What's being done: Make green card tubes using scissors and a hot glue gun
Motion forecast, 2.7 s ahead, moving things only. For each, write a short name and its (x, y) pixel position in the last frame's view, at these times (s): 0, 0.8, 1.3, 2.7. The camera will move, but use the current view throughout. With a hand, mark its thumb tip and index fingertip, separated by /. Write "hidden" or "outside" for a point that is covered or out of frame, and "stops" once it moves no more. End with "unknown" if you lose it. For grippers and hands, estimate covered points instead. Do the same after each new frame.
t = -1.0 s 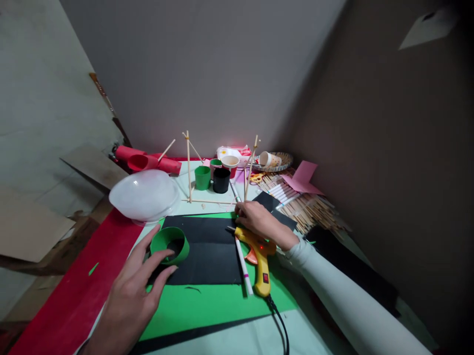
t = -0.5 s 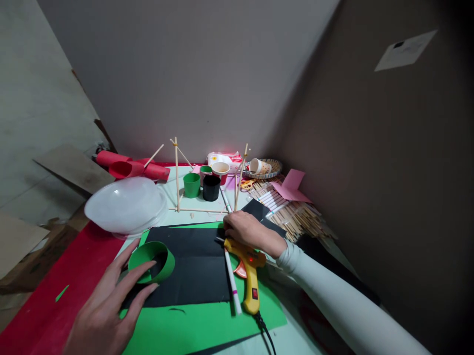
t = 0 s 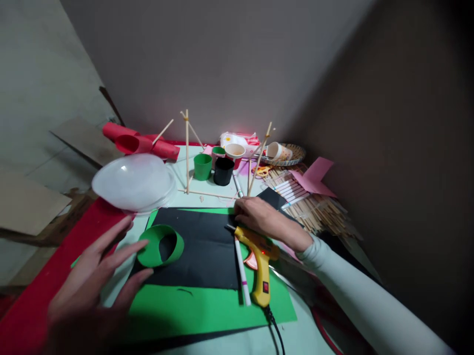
large green card tube: (161, 246) (150, 238) (145, 236) (158, 257)
small green card cup: (202, 167) (200, 166) (196, 185) (188, 263)
left hand: (141, 260)/(145, 238) (141, 259)/(153, 242) (136, 248)/(145, 248) (172, 276)/(141, 219)
right hand: (239, 216)/(238, 215) (207, 169)/(205, 162) (212, 194)/(209, 199) (192, 284)/(202, 222)

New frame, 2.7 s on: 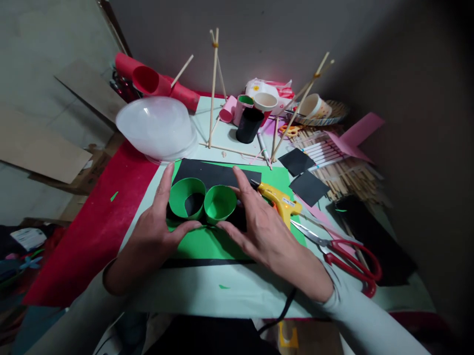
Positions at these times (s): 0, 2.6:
small green card cup: (220, 204) (226, 119)
right hand: (221, 223)/(235, 166) (250, 120)/(252, 111)

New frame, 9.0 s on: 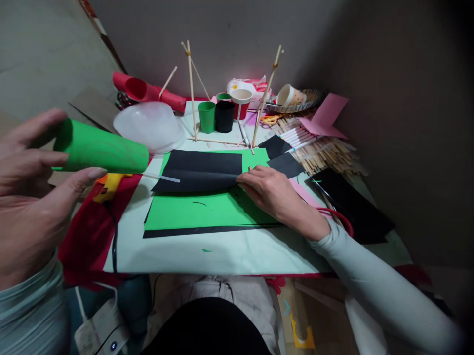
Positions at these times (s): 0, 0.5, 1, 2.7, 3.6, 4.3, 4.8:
large green card tube: hidden hidden (188, 194) (155, 210) (212, 119) stops
white pencil with pink band: hidden (257, 177) (257, 177) hidden hidden hidden (314, 179)
creased black card sheet: (201, 172) (200, 178) (219, 170) stops
right hand: (242, 184)/(238, 186) (246, 191)/(238, 195) (254, 210)/(248, 198) (237, 232)/(230, 198) (241, 221)/(238, 198) (272, 208)/(246, 189) (307, 185)/(298, 170)

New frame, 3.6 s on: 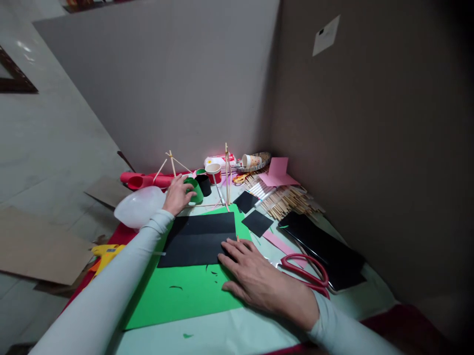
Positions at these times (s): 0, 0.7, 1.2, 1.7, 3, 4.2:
white pencil with pink band: hidden hidden (267, 231) (288, 245) (255, 276) (232, 289)
green card sheet with cut edge: (189, 289) (189, 289) (189, 289) (218, 255) (202, 224) (184, 255)
left hand: (197, 189)/(195, 180) (206, 276)/(210, 263) (206, 297)/(215, 267) (201, 270)/(206, 262) (180, 253)/(176, 260) (205, 301)/(207, 267)
right hand: (221, 288)/(218, 260) (249, 266)/(223, 249) (268, 237)/(257, 225) (280, 251)/(279, 241) (253, 277)/(256, 277) (228, 270)/(229, 251)

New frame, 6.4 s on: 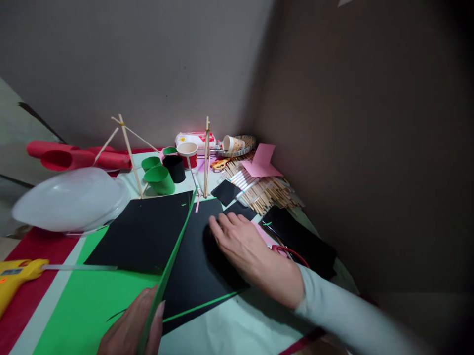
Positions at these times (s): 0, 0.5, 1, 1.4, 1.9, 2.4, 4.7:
full green card sheet: (196, 274) (196, 274) (196, 274) (196, 274) (196, 274) hidden (360, 217)

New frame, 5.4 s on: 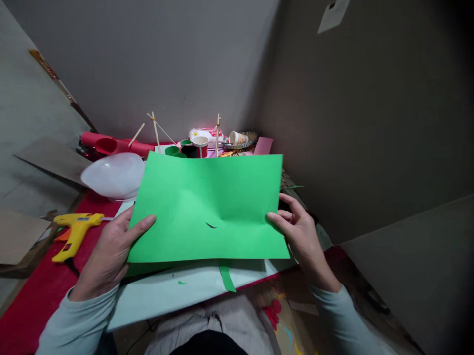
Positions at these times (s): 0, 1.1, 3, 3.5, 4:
right hand: (269, 211)/(275, 196) (215, 289)/(205, 267) (266, 204)/(262, 204) (295, 205)/(290, 211) (322, 273)/(295, 234)

